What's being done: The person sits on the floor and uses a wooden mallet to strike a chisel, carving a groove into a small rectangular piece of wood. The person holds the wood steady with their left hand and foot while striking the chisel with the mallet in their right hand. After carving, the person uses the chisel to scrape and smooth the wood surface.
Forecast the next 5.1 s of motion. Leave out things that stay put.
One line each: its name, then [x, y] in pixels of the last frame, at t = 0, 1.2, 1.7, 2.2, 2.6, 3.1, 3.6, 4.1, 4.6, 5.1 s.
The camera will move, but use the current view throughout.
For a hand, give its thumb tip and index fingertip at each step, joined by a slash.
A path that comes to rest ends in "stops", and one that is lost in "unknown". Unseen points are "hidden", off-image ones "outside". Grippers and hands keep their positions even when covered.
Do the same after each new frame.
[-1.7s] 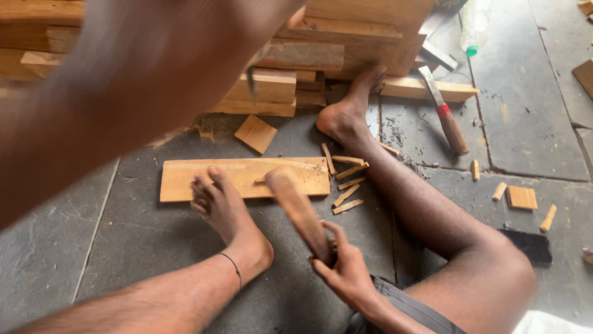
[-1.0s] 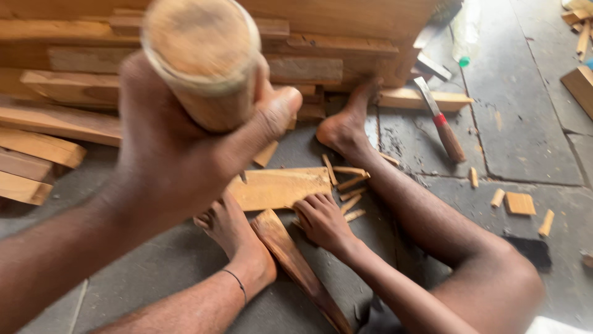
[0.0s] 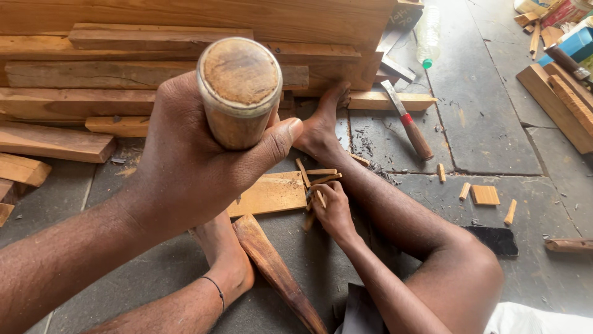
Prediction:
wide chisel with metal-ringed wooden handle: [241, 121] [179, 82] [244, 82] [254, 96] [247, 89] [337, 144] [352, 255] [323, 233] [315, 233] [314, 228]
small square wood block: hidden [260, 175] [280, 182] [279, 185] [273, 195] [271, 193] [269, 192] stops
left hand: [300, 133]/[271, 131] [223, 78]/[209, 86] [288, 86]/[274, 75] [297, 97]/[284, 88] [294, 94]/[273, 99] [366, 162]/[360, 121] [352, 216]/[398, 207] [359, 168]/[391, 132] [363, 176]/[387, 146] [365, 181]/[387, 153]
right hand: [313, 198]/[313, 185] [283, 165]/[275, 173] [298, 183]/[296, 167] [292, 188]/[290, 170] [291, 189]/[286, 177] [312, 174]/[293, 192] [328, 209]/[334, 185] [321, 246]/[314, 212] [314, 241]/[305, 209] [310, 235]/[303, 205]

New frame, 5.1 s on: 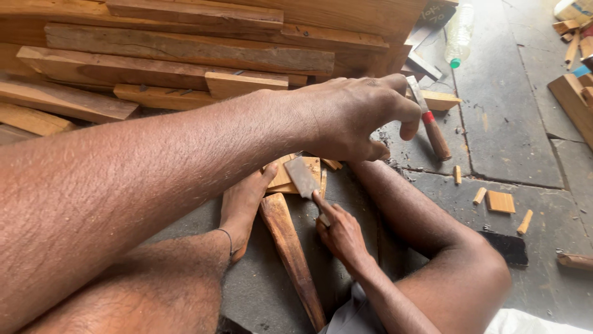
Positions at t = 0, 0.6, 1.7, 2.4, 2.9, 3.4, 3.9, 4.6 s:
wide chisel with metal-ringed wooden handle: [324, 215] [319, 209] [306, 206] [317, 204] [333, 226] [311, 221] [293, 197] [346, 216]
small square wood block: [280, 172] [280, 172] [280, 172] [280, 172] [275, 168] [264, 169] [257, 177] [273, 171]
left hand: [381, 163]/[408, 137] [384, 162]/[407, 142] [389, 165]/[406, 145] [273, 135]/[263, 117] [267, 194]/[276, 182] [256, 201]/[264, 190] [251, 207]/[261, 193] [270, 187]/[262, 155]
right hand: [320, 222]/[316, 191] [313, 217]/[309, 183] [303, 211]/[296, 180] [312, 212]/[309, 178] [327, 233]/[325, 201] [305, 223]/[302, 199] [291, 202]/[286, 178] [337, 209]/[341, 185]

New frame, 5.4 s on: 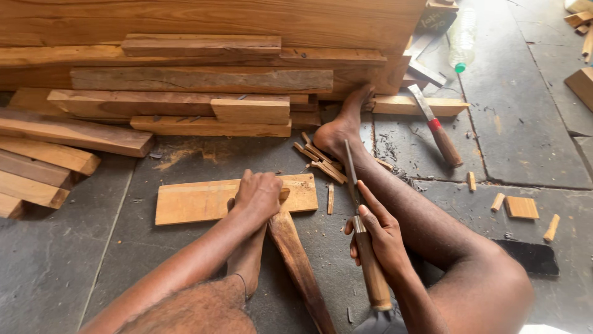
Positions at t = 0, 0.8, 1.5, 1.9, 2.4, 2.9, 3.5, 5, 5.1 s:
wooden club mallet: [300, 271] [300, 271] [326, 264] [396, 222] [541, 232] [492, 148] [376, 179] hidden hidden
wide chisel with metal-ringed wooden handle: [361, 227] [350, 115] [292, 110] [319, 135] [320, 140] [314, 144] [315, 161] [298, 133] [297, 132]
small square wood block: [281, 193] [272, 195] [256, 198] stops
left hand: [276, 197]/[276, 190] [358, 127]/[360, 96] [323, 104]/[313, 87] [344, 137]/[343, 116] [342, 143]/[344, 116] [337, 146]/[336, 127] [338, 163]/[324, 159] [323, 130]/[319, 119] [322, 129]/[319, 117]
right hand: [363, 209]/[362, 182] [369, 155]/[344, 160] [327, 279]/[329, 253] [391, 244]/[397, 223] [470, 200]/[498, 150] [463, 211]/[478, 159] [394, 235]/[404, 166] [307, 116]/[324, 81] [309, 117]/[326, 83]

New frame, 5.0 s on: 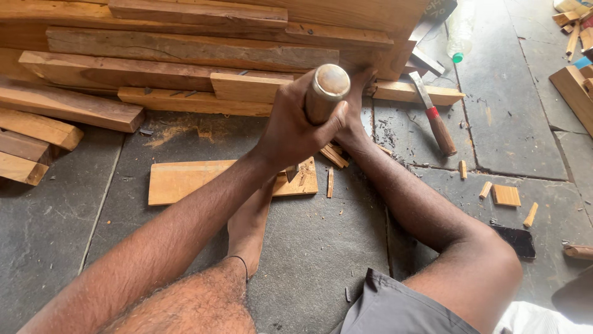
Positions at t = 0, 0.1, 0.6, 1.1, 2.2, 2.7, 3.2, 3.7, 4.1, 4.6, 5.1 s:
wooden club mallet: hidden hidden hidden [394, 141] hidden hidden [498, 108] [396, 150] [574, 258] [475, 201] [374, 143]
wide chisel with metal-ringed wooden handle: [317, 109] [315, 108] [289, 98] [301, 131] [312, 115] [312, 94] [317, 104] [299, 120] [309, 106] [305, 102] [295, 133]
left hand: [344, 107]/[341, 95] [343, 106]/[340, 93] [325, 91]/[320, 89] [335, 132]/[333, 111] [337, 118]/[331, 111] [336, 98]/[330, 87] [339, 110]/[332, 99] [327, 118]/[324, 114] [333, 105]/[330, 96] [329, 104]/[324, 94] [321, 127]/[310, 121]
right hand: [313, 93]/[330, 58] [315, 94]/[332, 60] [318, 93]/[338, 62] [368, 128]/[389, 83] [321, 92]/[338, 62] [322, 88]/[342, 58] [385, 190]/[406, 127] [409, 211]/[420, 134] [334, 103]/[357, 54] [310, 96]/[329, 53] [415, 211]/[426, 126]

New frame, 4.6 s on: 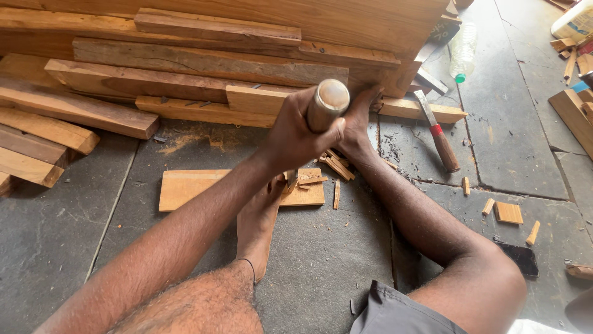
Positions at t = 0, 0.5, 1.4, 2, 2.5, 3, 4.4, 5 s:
wooden club mallet: [479, 218] [385, 161] [331, 284] [331, 284] [331, 284] [331, 284] [540, 257] outside
wide chisel with metal-ringed wooden handle: [320, 121] [307, 148] [310, 108] [302, 130] [316, 133] [341, 130] [315, 122] [327, 118]
left hand: [342, 123]/[337, 114] [332, 144]/[322, 138] [354, 96]/[340, 83] [341, 115]/[327, 118] [350, 121]/[338, 120] [364, 131]/[361, 121] [342, 131]/[338, 124] [342, 119]/[343, 109]
right hand: [321, 113]/[340, 74] [423, 226]/[434, 146] [312, 222]/[316, 201] [307, 192]/[310, 169] [305, 193]/[298, 186] [334, 243]/[340, 220] [466, 261]/[461, 226] [323, 111]/[336, 80]

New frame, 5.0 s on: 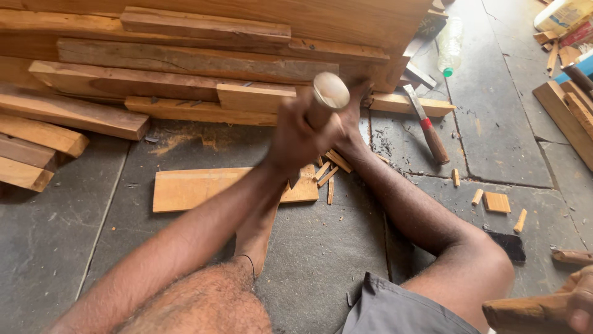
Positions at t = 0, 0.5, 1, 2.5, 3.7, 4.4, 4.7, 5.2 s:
wooden club mallet: [547, 314] [551, 311] [400, 159] [341, 259] [345, 262] [550, 268] [509, 129] [423, 184]
wide chisel with metal-ringed wooden handle: [318, 116] [325, 127] [319, 143] [300, 140] [330, 125] [315, 123] [330, 125] [317, 142]
left hand: [333, 116]/[333, 107] [342, 133]/[340, 128] [337, 144]/[338, 133] [328, 128]/[319, 129] [353, 132]/[352, 127] [340, 129]/[333, 126] [347, 135]/[341, 125] [336, 144]/[332, 142]
right hand: [313, 109]/[325, 78] [310, 114]/[319, 81] [428, 198]/[432, 140] [292, 193]/[289, 182] [350, 320]/[351, 262] [433, 208]/[442, 179] [398, 199]/[400, 134] [407, 236]/[428, 195]

